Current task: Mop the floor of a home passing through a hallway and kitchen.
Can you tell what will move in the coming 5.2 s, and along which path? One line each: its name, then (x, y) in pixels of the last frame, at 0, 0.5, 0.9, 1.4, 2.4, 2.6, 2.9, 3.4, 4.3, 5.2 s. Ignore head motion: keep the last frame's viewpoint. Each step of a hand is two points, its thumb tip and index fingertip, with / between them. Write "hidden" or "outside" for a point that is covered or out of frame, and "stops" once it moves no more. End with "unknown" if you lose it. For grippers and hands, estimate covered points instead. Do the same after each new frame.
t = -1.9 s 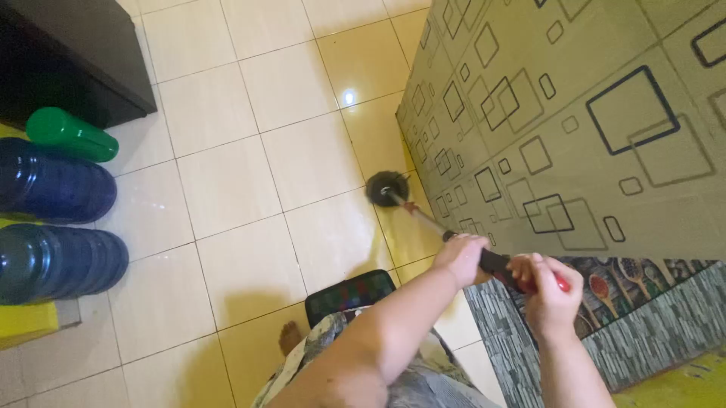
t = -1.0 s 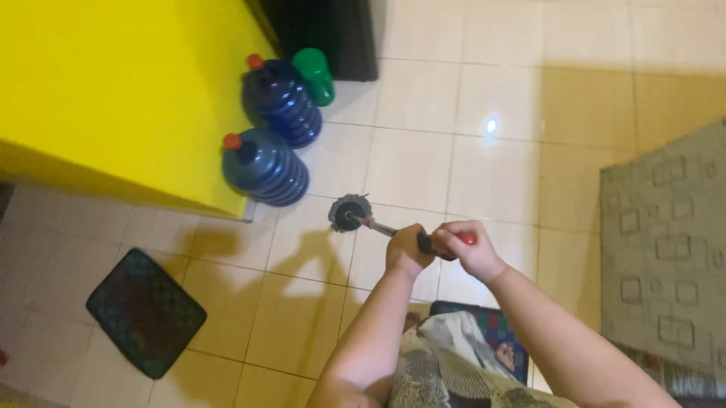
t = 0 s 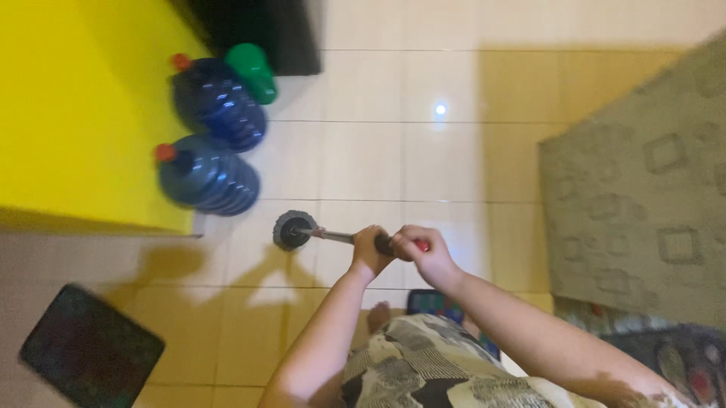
mop with red and black handle: (340, 237) (543, 267) (611, 291) (590, 231) (572, 315) (557, 308) (547, 328) outside outside (623, 380)
left hand: (400, 246)/(386, 243) (577, 343)/(573, 315) (607, 363)/(612, 349) (572, 271)/(574, 251) (546, 348)/(555, 340) (524, 338)/(537, 329) (510, 338)/(514, 338) outside outside (586, 385)/(611, 375)
right hand: (398, 247)/(397, 257) (642, 338)/(624, 354) (700, 387)/(679, 395) (623, 281)/(620, 286) (613, 377)/(601, 382) (558, 346)/(557, 353) (553, 370)/(566, 376) outside outside outside

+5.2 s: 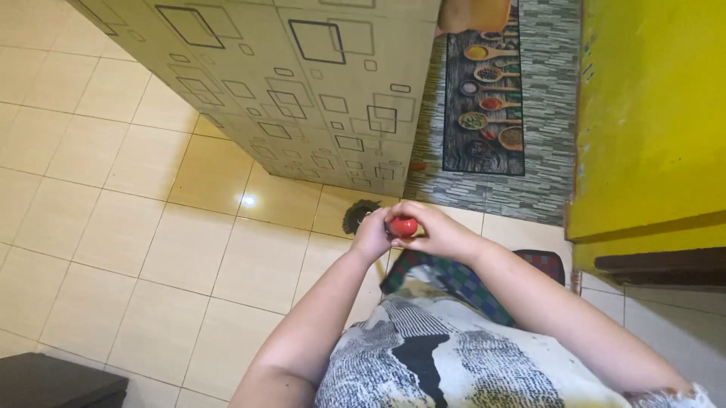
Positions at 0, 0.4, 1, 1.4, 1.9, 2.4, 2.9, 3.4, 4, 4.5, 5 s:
mop with red and black handle: (386, 223) (388, 183) (393, 162) (392, 171) (400, 182) (400, 230) (421, 232) (438, 208) (434, 173) (440, 194) (407, 235)
left hand: (403, 235)/(399, 213) (402, 197)/(398, 178) (407, 172)/(397, 157) (403, 183)/(398, 170) (410, 192)/(408, 179) (430, 242)/(425, 237) (450, 248)/(446, 241) (476, 209)/(473, 203) (471, 171)/(467, 169) (464, 184)/(454, 179) (443, 213)/(433, 209)
right hand: (393, 246)/(390, 221) (395, 191)/(391, 167) (403, 159)/(398, 141) (400, 174)/(396, 152) (411, 191)/(409, 168) (453, 260)/(447, 242) (479, 270)/(469, 252) (504, 207)/(510, 183) (498, 154)/(501, 132) (500, 175)/(489, 165) (459, 218)/(447, 210)

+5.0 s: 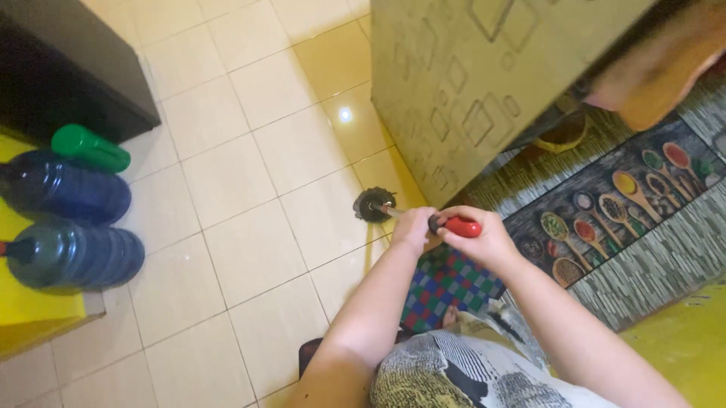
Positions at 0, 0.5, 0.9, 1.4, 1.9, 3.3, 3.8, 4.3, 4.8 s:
mop with red and black handle: (399, 214) (334, 234) (396, 231) (533, 191) (490, 240) (554, 230) (427, 271) (365, 285) (357, 286)
left hand: (439, 234)/(436, 225) (388, 246)/(378, 231) (455, 230)/(439, 224) (574, 187)/(576, 183) (527, 234)/(521, 225) (592, 219)/(586, 210) (460, 255)/(462, 249) (402, 250)/(403, 249) (394, 251)/(392, 249)
right hand: (442, 233)/(441, 220) (382, 254)/(386, 247) (466, 245)/(470, 238) (639, 189)/(647, 185) (589, 222)/(592, 216) (674, 220)/(680, 214) (516, 257)/(520, 248) (430, 277)/(428, 268) (409, 279)/(405, 271)

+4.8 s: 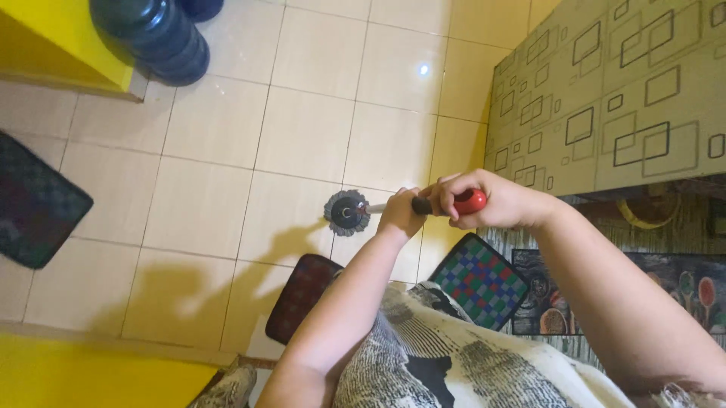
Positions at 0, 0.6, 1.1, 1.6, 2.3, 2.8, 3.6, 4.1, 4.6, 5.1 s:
mop with red and black handle: (382, 209) (383, 208) (397, 215) (525, 249) (352, 218) (209, 187) (420, 330) (384, 282) (390, 402) outside
left hand: (425, 202)/(423, 200) (426, 211)/(429, 205) (441, 220)/(435, 219) (581, 269)/(578, 257) (397, 236)/(395, 227) (251, 225)/(241, 192) (423, 392)/(435, 379) (368, 318)/(380, 312) outside outside
right hand: (452, 228)/(455, 218) (463, 241)/(465, 230) (465, 240)/(476, 232) (665, 279)/(665, 284) (433, 240)/(440, 242) (229, 212)/(244, 210) outside (376, 362)/(383, 375) outside outside

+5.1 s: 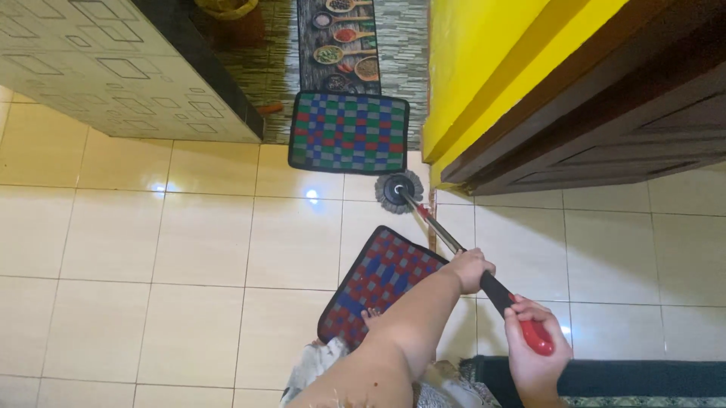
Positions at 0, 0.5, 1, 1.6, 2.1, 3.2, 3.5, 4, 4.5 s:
mop with red and black handle: (453, 244) (370, 236) (266, 289) (200, 328) (267, 340) outside outside outside outside
left hand: (483, 285)/(493, 280) (407, 262)/(410, 248) (323, 298)/(316, 284) (267, 318)/(266, 299) (321, 341)/(326, 336) outside outside outside outside
right hand: (511, 314)/(521, 319) (431, 271)/(429, 264) (304, 317)/(302, 310) (224, 351)/(221, 344) (295, 407)/outside outside outside outside outside

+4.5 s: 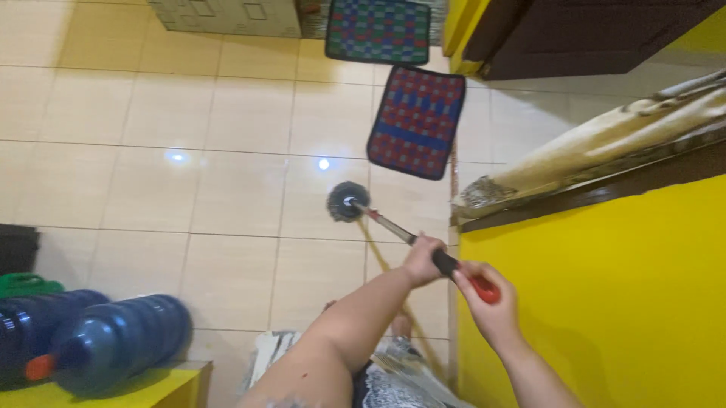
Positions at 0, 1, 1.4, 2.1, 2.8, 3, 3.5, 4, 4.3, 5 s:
mop with red and black handle: (406, 236) (402, 240) (280, 271) (111, 262) (118, 209) (177, 194) (188, 263) (207, 359) (215, 378) outside
left hand: (454, 275)/(445, 254) (442, 248)/(439, 243) (327, 267)/(324, 258) (187, 270)/(157, 255) (192, 208)/(154, 202) (218, 164)/(213, 160) (208, 215)/(202, 220) (220, 312)/(211, 334) (244, 342)/(219, 378) outside
right hand: (458, 277)/(462, 275) (465, 244)/(463, 242) (333, 264)/(334, 264) (150, 249)/(153, 244) (160, 193)/(153, 190) (175, 142)/(172, 147) (158, 195)/(154, 198) (201, 313)/(194, 317) (206, 328)/(197, 338) outside

